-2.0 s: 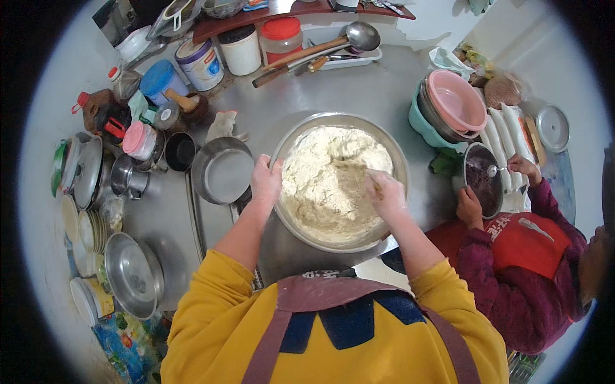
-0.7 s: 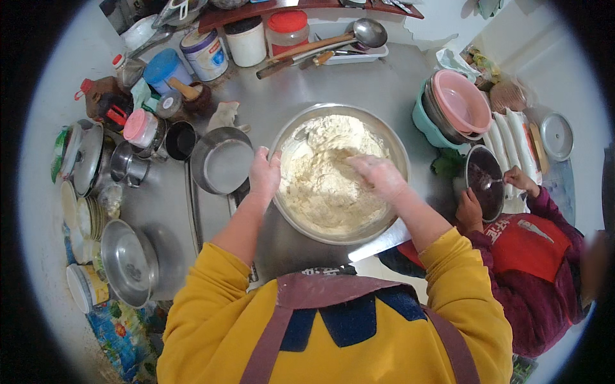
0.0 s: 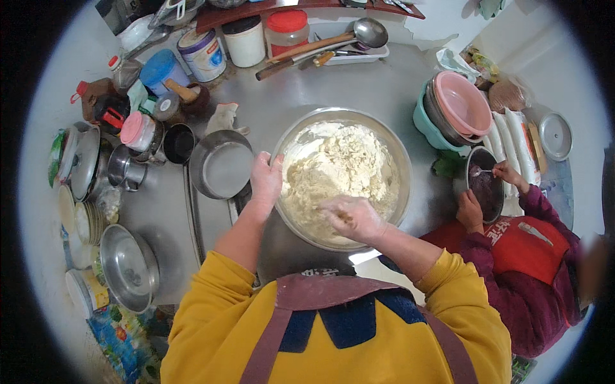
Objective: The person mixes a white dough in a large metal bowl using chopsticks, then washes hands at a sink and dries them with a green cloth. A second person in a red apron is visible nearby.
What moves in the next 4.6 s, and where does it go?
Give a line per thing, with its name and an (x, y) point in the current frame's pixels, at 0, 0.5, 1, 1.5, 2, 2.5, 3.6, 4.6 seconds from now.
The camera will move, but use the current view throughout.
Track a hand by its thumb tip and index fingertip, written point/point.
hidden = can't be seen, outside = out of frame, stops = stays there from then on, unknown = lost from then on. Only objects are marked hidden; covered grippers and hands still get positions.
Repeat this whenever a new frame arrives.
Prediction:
pair of wooden chopsticks: (335, 212) (334, 236) (349, 166) (363, 152) (333, 229) (387, 178) (366, 232) (408, 165)
right hand: (327, 216)/(323, 207) (334, 245)/(327, 234) (347, 166)/(344, 155) (360, 150)/(358, 145) (328, 233)/(317, 225) (380, 176)/(380, 159) (356, 235)/(354, 231) (409, 166)/(406, 164)

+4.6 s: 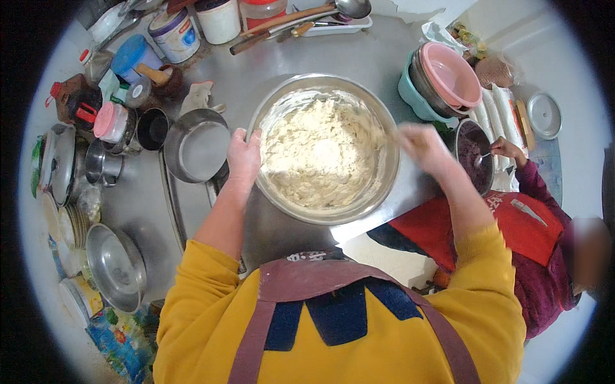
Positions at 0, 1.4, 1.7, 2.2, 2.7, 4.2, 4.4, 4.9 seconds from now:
pair of wooden chopsticks: (394, 136) (387, 198) (333, 165) (396, 138) (334, 182) (305, 161) (318, 152) (369, 198)
left hand: (260, 131)/(250, 141) (262, 127)/(255, 137) (265, 127)/(257, 138) (264, 125)/(257, 135) (263, 123)/(256, 135) (250, 121)/(252, 124) (249, 121)/(253, 123) (261, 126)/(253, 138)
right hand: (395, 138)/(391, 135) (381, 200)/(377, 193) (330, 158)/(320, 159) (396, 127)/(388, 126) (322, 184)/(315, 180) (302, 162)/(294, 151) (312, 152)/(302, 147) (363, 203)/(361, 199)

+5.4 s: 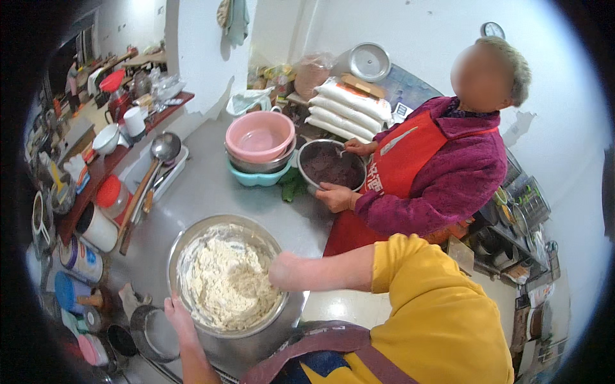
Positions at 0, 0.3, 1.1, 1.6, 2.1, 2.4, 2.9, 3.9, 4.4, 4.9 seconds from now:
large metal mixing bowl of dough: (229, 276) (229, 274) (232, 276) (235, 278) (235, 279) (235, 278) (236, 278) (237, 278) (242, 282) (242, 281)
pair of wooden chopsticks: (268, 273) (265, 279) (244, 226) (283, 290) (231, 242) (259, 298) (232, 241) (247, 234) (272, 293) (251, 281)
left hand: (172, 293)/(179, 299) (174, 292)/(175, 291) (180, 287)/(184, 300) (181, 286)/(186, 297) (180, 286)/(185, 291) (172, 286)/(177, 285) (172, 286)/(178, 285) (185, 290)/(187, 296) (187, 286)/(188, 293) (187, 287)/(187, 288)
right hand: (287, 281)/(285, 277) (286, 288)/(286, 286) (244, 230)/(251, 224) (288, 287)/(286, 284) (231, 251)/(238, 247) (263, 295)/(263, 289) (235, 241)/(240, 239) (260, 230)/(262, 229) (282, 288)/(283, 285) (260, 281)/(262, 275)

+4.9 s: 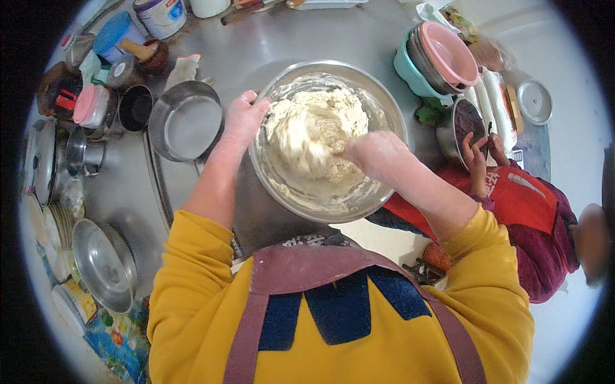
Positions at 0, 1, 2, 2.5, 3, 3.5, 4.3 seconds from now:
pair of wooden chopsticks: (344, 151) (325, 179) (409, 141) (377, 98) (352, 105) (275, 177) (370, 190)
left hand: (269, 101)/(264, 102) (267, 91)/(261, 107) (268, 94)/(261, 111) (260, 91)/(259, 102) (256, 89)/(254, 98) (256, 90)/(266, 99) (268, 95)/(262, 110)
right hand: (354, 159)/(358, 155) (306, 178)/(300, 176) (414, 129)/(414, 139) (360, 102)/(355, 98) (334, 101)/(330, 103) (275, 177)/(282, 175) (364, 190)/(365, 188)

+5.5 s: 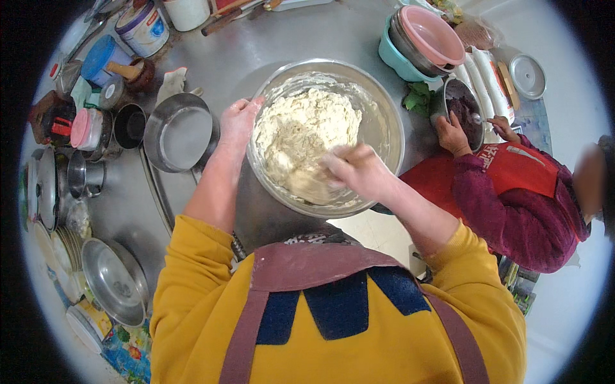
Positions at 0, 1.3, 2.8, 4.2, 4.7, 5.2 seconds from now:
large metal mixing bowl of dough: (325, 138) (323, 139) (296, 134) (326, 140) (328, 135) (330, 135)
pair of wooden chopsticks: (334, 163) (385, 138) (361, 151) (396, 133) (344, 173) (368, 107)
left hand: (261, 97)/(261, 111) (254, 104)/(251, 114) (227, 114)/(226, 108) (258, 111)/(248, 125) (259, 107)/(251, 121) (261, 103)/(257, 117)
right hand: (328, 164)/(330, 170) (379, 143)/(376, 137) (357, 165)/(360, 154) (395, 124)/(391, 123) (332, 176)/(323, 165) (369, 106)/(362, 104)

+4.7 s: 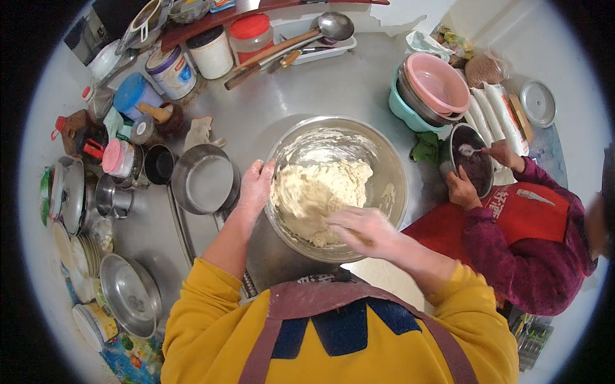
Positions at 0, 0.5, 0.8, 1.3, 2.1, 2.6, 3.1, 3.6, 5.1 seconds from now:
large metal mixing bowl of dough: (335, 189) (337, 189) (339, 189) (339, 189) (339, 186) (342, 187) (342, 189) (340, 189) (324, 174)
pair of wooden chopsticks: (342, 228) (370, 164) (364, 152) (349, 168) (395, 171) (420, 179) (401, 230) (386, 194) (367, 144)
left hand: (273, 162)/(266, 173) (274, 159)/(271, 170) (276, 159)/(272, 170) (274, 158)/(272, 169) (276, 150)/(275, 159) (283, 145)/(280, 158) (287, 138)/(288, 148) (291, 231)/(292, 222) (262, 171)/(256, 174)
right hand: (331, 230)/(323, 220) (370, 163)/(364, 161) (360, 153)/(355, 156) (351, 179)/(343, 166) (398, 173)/(393, 168) (419, 179)/(414, 180) (394, 226)/(389, 227) (401, 189)/(399, 187) (379, 151)/(384, 153)

